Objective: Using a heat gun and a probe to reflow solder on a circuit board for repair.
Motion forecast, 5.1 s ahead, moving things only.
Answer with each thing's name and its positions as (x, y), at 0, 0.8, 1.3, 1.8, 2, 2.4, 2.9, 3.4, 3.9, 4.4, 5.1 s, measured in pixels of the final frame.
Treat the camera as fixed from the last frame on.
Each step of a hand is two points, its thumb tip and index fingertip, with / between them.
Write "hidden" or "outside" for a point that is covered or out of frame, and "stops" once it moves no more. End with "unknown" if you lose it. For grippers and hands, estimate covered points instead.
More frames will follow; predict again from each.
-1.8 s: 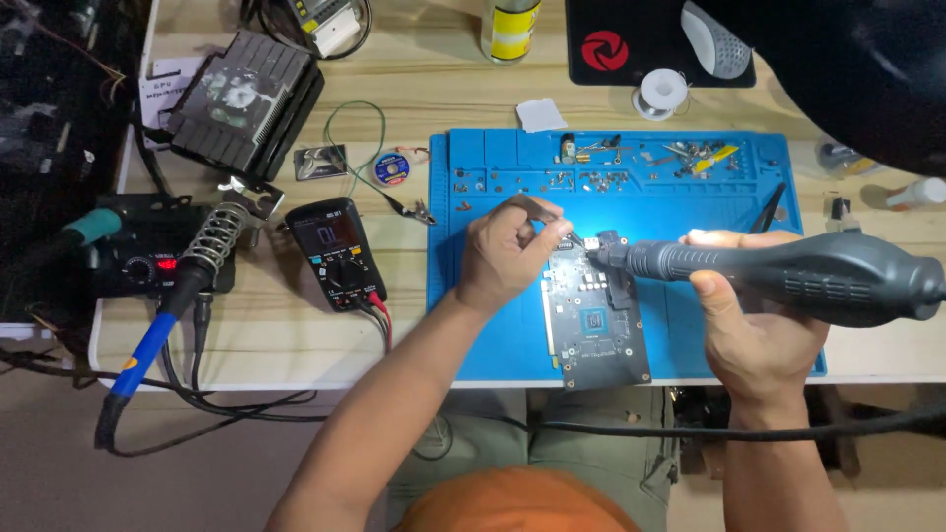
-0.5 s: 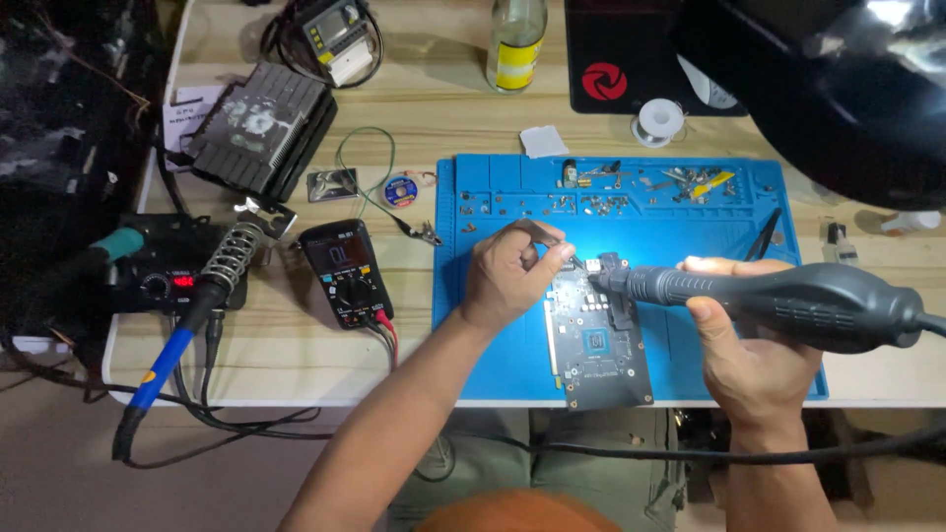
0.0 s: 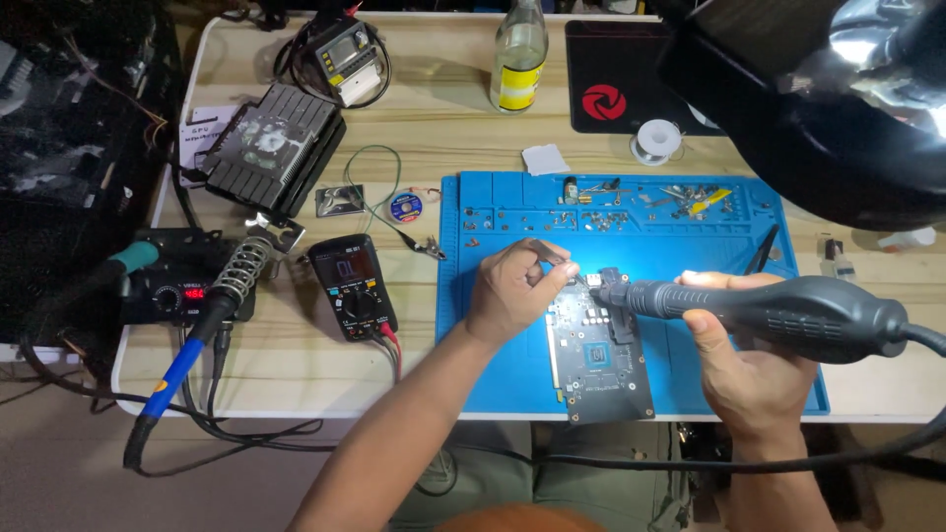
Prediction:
black hot air gun: (761, 310) (758, 307) (757, 309) (752, 308) (723, 310) (717, 308) (722, 306) (759, 311) stops
left hand: (570, 268)/(558, 267) (574, 273)/(564, 263) (570, 264)/(555, 270) (575, 269)/(565, 267) (576, 267)/(565, 268) (578, 268)/(567, 266) (580, 269)/(571, 265) (578, 271)/(567, 266) (582, 277)/(570, 267) stops

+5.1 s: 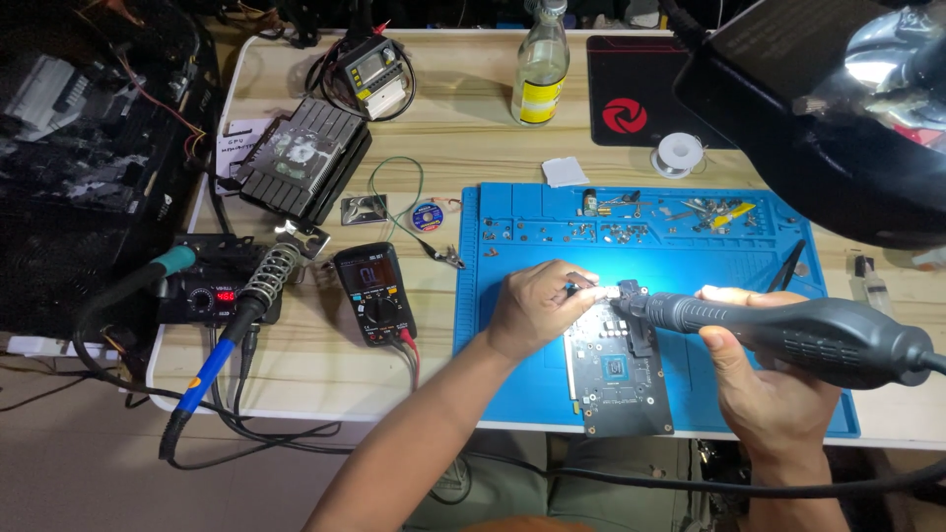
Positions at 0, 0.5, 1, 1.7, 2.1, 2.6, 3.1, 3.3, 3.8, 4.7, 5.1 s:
left hand: (601, 297)/(588, 283) (597, 293)/(585, 283) (594, 290)/(584, 279) (595, 289)/(583, 277) (594, 288)/(584, 278) (594, 291)/(584, 280) (599, 294)/(586, 282) (596, 294)/(587, 282) (597, 295)/(587, 283) (589, 280)/(579, 272) (594, 285)/(583, 273)

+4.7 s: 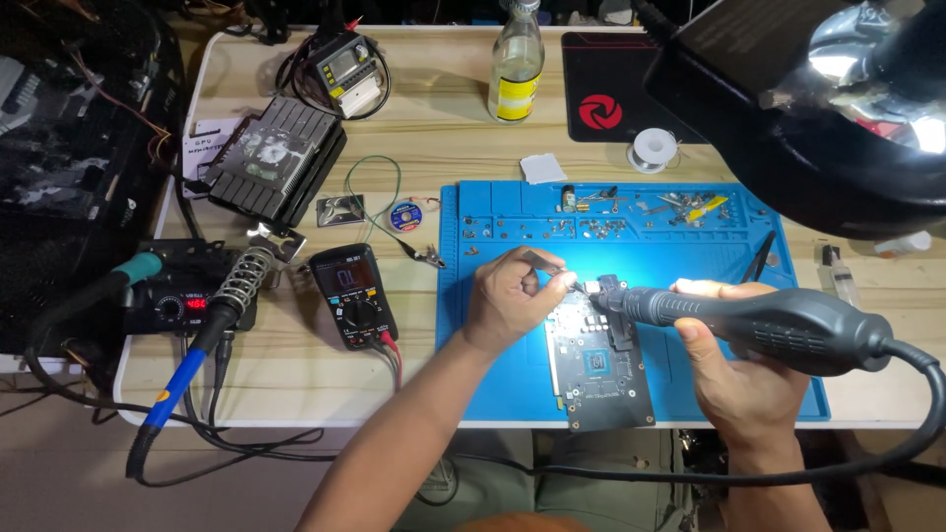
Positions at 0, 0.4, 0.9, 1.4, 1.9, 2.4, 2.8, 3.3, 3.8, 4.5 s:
left hand: (569, 276)/(559, 268) (574, 280)/(563, 269) (572, 280)/(557, 278) (570, 277)/(544, 288) (572, 280)/(563, 271) (574, 289)/(566, 280) stops

